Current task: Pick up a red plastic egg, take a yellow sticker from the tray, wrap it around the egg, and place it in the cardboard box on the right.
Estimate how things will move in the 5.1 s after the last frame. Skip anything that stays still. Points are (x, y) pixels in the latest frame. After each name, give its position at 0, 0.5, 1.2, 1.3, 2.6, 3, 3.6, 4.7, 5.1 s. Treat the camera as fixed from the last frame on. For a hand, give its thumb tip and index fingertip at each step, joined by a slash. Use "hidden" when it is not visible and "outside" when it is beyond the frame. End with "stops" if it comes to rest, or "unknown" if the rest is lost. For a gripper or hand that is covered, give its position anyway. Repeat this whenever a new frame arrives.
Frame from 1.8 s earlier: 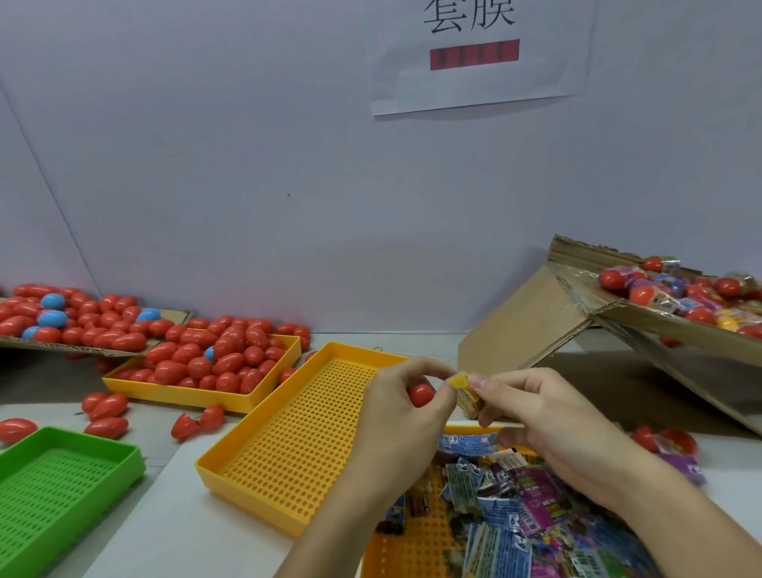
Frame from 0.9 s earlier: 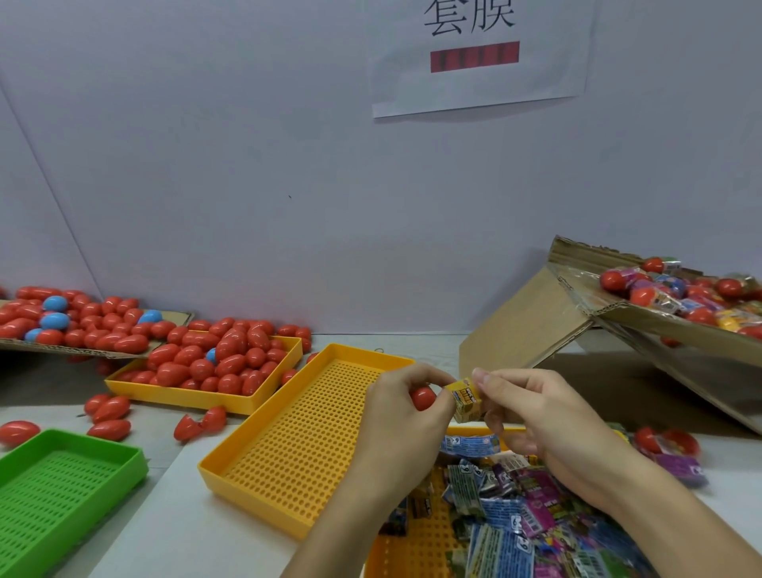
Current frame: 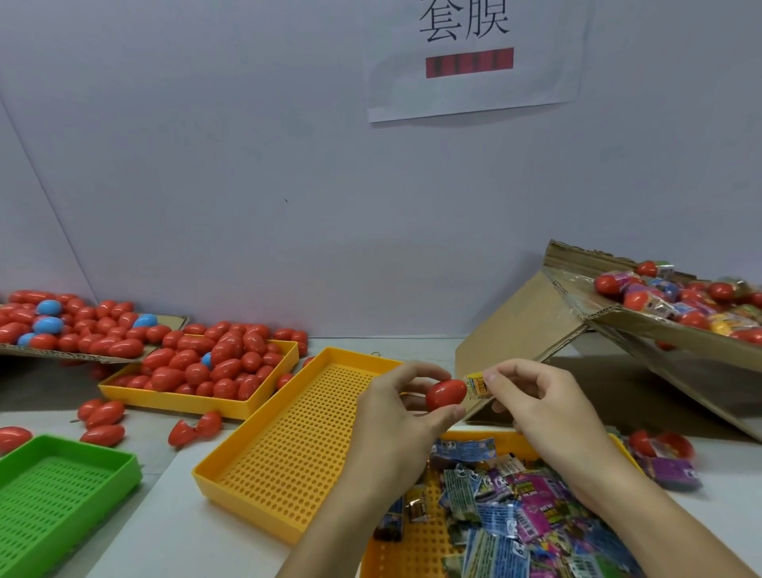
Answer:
yellow sticker sleeve: (477, 386) (472, 386) (477, 390) (476, 390) (453, 374) (458, 380) (450, 374) (447, 386) (456, 389)
left hand: (470, 408)/(456, 375) (471, 404)/(452, 375) (479, 415)/(455, 373) (477, 415)/(454, 373) (459, 375)/(449, 372) (473, 391)/(455, 371) (463, 375)/(454, 372) (462, 381)/(472, 412) (457, 375)/(475, 397)
right hand: (486, 368)/(475, 379) (475, 374)/(468, 374) (481, 372)/(464, 368) (480, 371)/(463, 368) (447, 398)/(455, 366) (469, 375)/(455, 368) (439, 412)/(453, 364) (445, 417)/(439, 368) (440, 414)/(439, 364)

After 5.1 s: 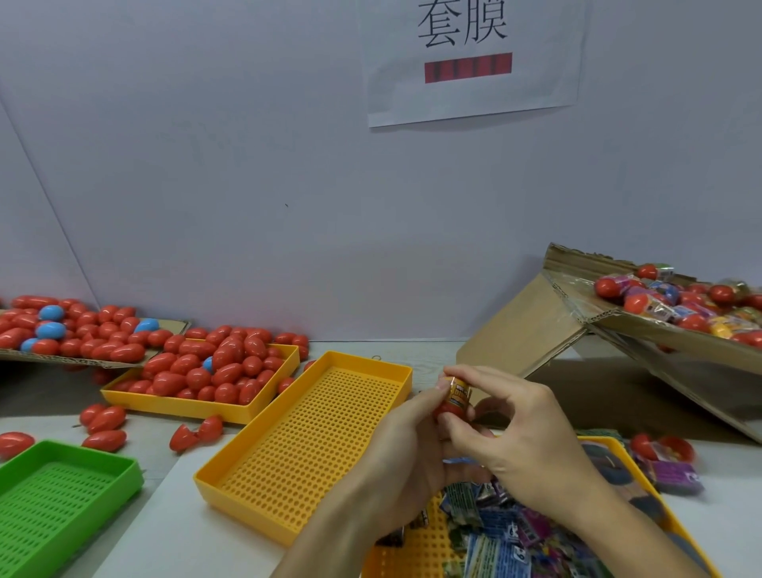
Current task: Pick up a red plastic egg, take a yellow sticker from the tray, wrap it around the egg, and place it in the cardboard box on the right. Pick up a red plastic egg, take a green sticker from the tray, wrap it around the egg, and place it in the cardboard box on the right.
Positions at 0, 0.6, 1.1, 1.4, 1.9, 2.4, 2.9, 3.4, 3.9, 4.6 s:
red plastic egg: (454, 400) (447, 394) (428, 392) (429, 352) hidden hidden hidden hidden hidden hidden
yellow sticker sleeve: (456, 393) (447, 387) (429, 387) (430, 342) hidden hidden hidden hidden hidden hidden
red plastic egg: hidden hidden hidden hidden hidden hidden hidden (390, 312) (412, 386) (411, 395)
green sticker sleeve: (462, 503) (462, 503) (462, 503) (462, 503) (462, 503) (462, 503) (462, 503) (465, 509) (463, 510) (459, 389)
left hand: (457, 380)/(475, 402) (448, 391)/(473, 395) (438, 383)/(446, 381) (449, 344)/(437, 349) (432, 303)/(431, 293) (299, 346)/(302, 345) (306, 341)/(307, 333) (396, 303)/(391, 310) (415, 373)/(411, 367) (454, 384)/(455, 397)
right hand: (440, 419)/(439, 368) (446, 406)/(439, 358) (461, 390)/(456, 352) (462, 389)/(458, 363) (460, 404)/(448, 377) (456, 422)/(435, 404) (454, 427)/(436, 424) (435, 494)/(464, 491) (435, 507)/(454, 489) (475, 378)/(466, 369)

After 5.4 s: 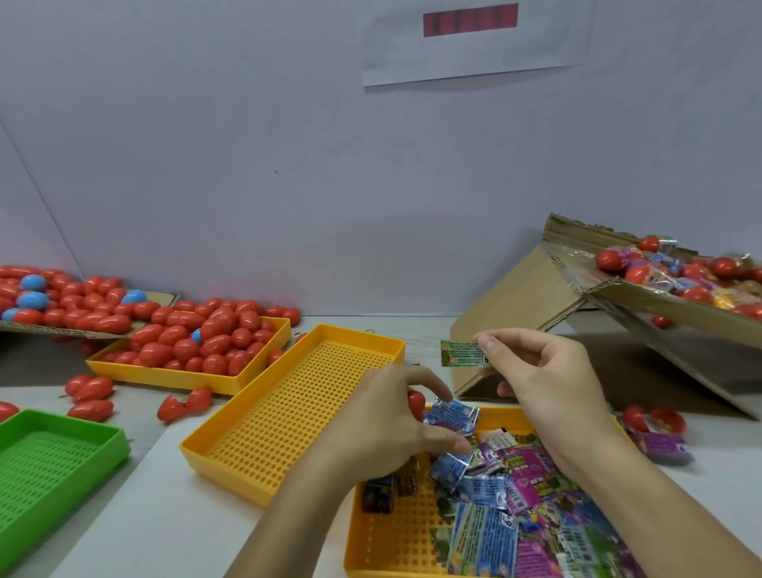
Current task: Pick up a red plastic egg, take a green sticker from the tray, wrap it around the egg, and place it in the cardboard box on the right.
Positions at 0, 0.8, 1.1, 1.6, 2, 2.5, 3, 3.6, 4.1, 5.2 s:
red plastic egg: (414, 404) (404, 369) (404, 371) (397, 368) (424, 386) (416, 377) (420, 378) (406, 372) (409, 375) (427, 368)
green sticker sleeve: (463, 354) (459, 367) (459, 364) (450, 361) (460, 379) (466, 367) (458, 368) (446, 371) (450, 374) (467, 356)
left hand: (481, 441)/(460, 395) (460, 356)/(453, 385) (455, 347)/(462, 379) (440, 356)/(448, 368) (453, 370)/(454, 373) (463, 360)/(466, 374) (450, 355)/(453, 367) (432, 353)/(444, 357) (441, 357)/(449, 367) (440, 367)/(443, 344)
right hand: (482, 335)/(474, 335) (464, 337)/(452, 357) (460, 349)/(445, 369) (455, 357)/(436, 372) (454, 346)/(457, 390) (473, 343)/(451, 350) (456, 339)/(448, 377) (451, 352)/(438, 381) (450, 364)/(438, 373) (467, 355)/(469, 344)

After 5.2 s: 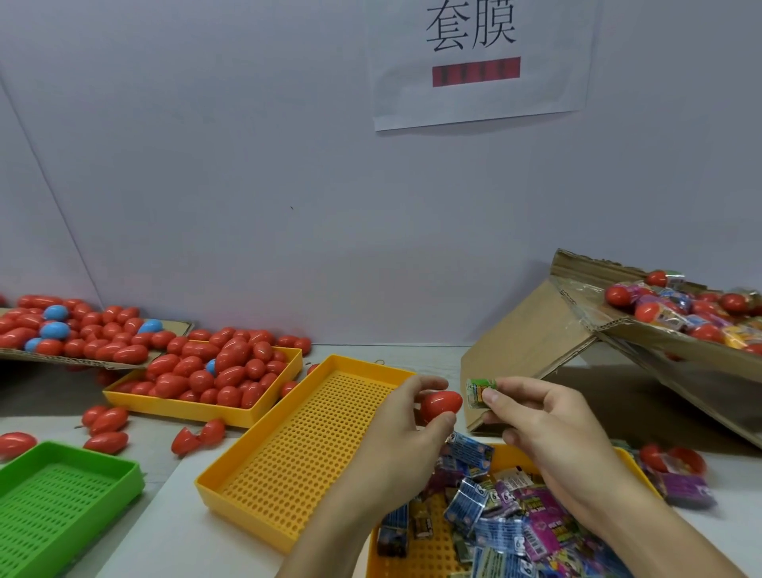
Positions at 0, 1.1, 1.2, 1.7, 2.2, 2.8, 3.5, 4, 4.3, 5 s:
red plastic egg: (441, 405) (451, 403) (456, 406) (456, 406) (456, 406) (456, 408) (452, 393) (445, 385) (443, 384) (464, 389)
green sticker sleeve: (480, 392) (473, 395) (476, 400) (475, 398) (476, 397) (475, 400) (468, 379) (462, 373) (457, 374) (476, 385)
left hand: (454, 404)/(456, 381) (467, 409)/(455, 374) (473, 415)/(458, 375) (475, 423)/(456, 373) (472, 427)/(456, 376) (467, 427)/(459, 378) (474, 409)/(463, 371) (469, 399)/(451, 361) (470, 395)/(450, 363) (478, 415)/(476, 375)
right hand: (480, 391)/(482, 380) (486, 387)/(467, 384) (486, 385)/(470, 378) (487, 386)/(473, 384) (488, 386)/(473, 388) (484, 391)/(471, 391) (473, 391)/(471, 376) (477, 393)/(471, 367) (469, 398)/(468, 363) (445, 397)/(482, 354)

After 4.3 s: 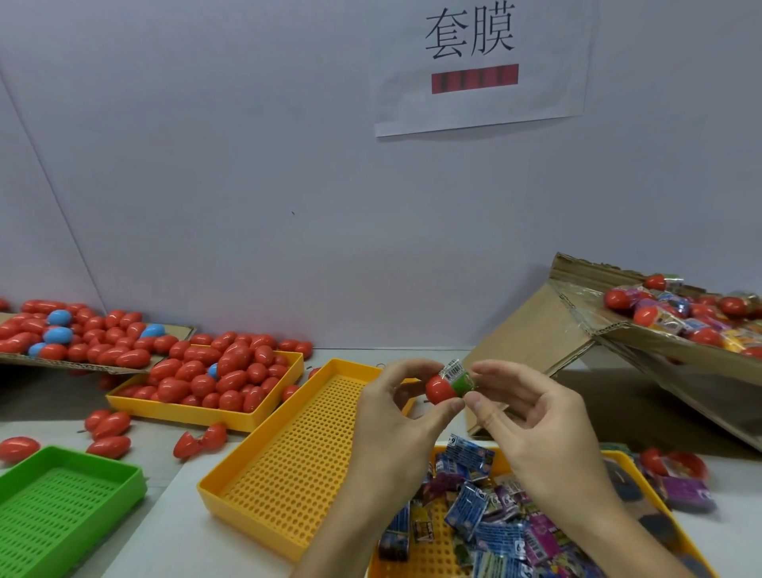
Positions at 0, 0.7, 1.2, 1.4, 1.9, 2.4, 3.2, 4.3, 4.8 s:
red plastic egg: (443, 389) (464, 393) (463, 393) (465, 393) (451, 397) (464, 385) (458, 399) (468, 391) (403, 393)
green sticker sleeve: (457, 378) (476, 389) (471, 387) (471, 387) (461, 390) (465, 382) (460, 396) (468, 384) (405, 388)
left hand: (470, 399)/(450, 367) (478, 418)/(476, 379) (472, 424)/(466, 374) (472, 422)/(466, 374) (473, 401)/(474, 383) (455, 366)/(486, 381) (461, 376)/(488, 405) (456, 379)/(490, 399) (414, 380)/(412, 388)
right hand: (469, 402)/(468, 367) (445, 401)/(482, 359) (448, 405)/(477, 359) (458, 402)/(487, 355) (455, 403)/(477, 356) (449, 410)/(464, 365) (448, 424)/(446, 387) (467, 408)/(466, 363) (484, 394)/(474, 369)

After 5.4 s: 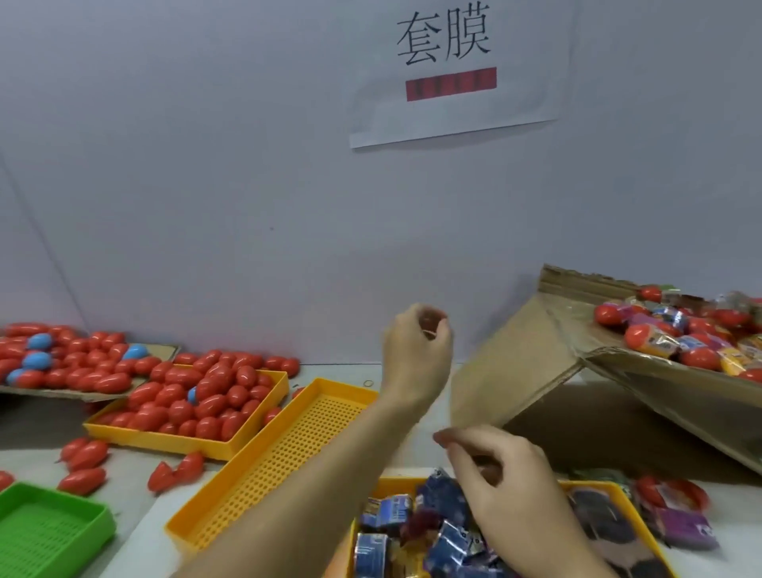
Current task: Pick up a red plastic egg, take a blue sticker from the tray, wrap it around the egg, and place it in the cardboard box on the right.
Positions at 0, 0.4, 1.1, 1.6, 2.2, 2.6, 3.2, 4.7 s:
red plastic egg: hidden hidden hidden hidden (373, 434) (404, 454) (400, 453) (394, 447)
blue sticker sleeve: (443, 493) (443, 493) (443, 493) (440, 494) (450, 463) (448, 448) (447, 439) (438, 444)
left hand: (442, 317)/(450, 317) (251, 353)/(246, 351) (286, 340)/(289, 332) (393, 402)/(417, 418) (398, 417)/(402, 433) (447, 433)/(449, 445) (442, 436)/(443, 454) (431, 429)/(443, 454)
right hand: (445, 444)/(427, 448) (432, 460)/(411, 463) (479, 444)/(445, 442) (417, 507)/(459, 496) (444, 460)/(465, 483) (446, 429)/(441, 459) (458, 431)/(442, 441) (442, 445)/(427, 435)

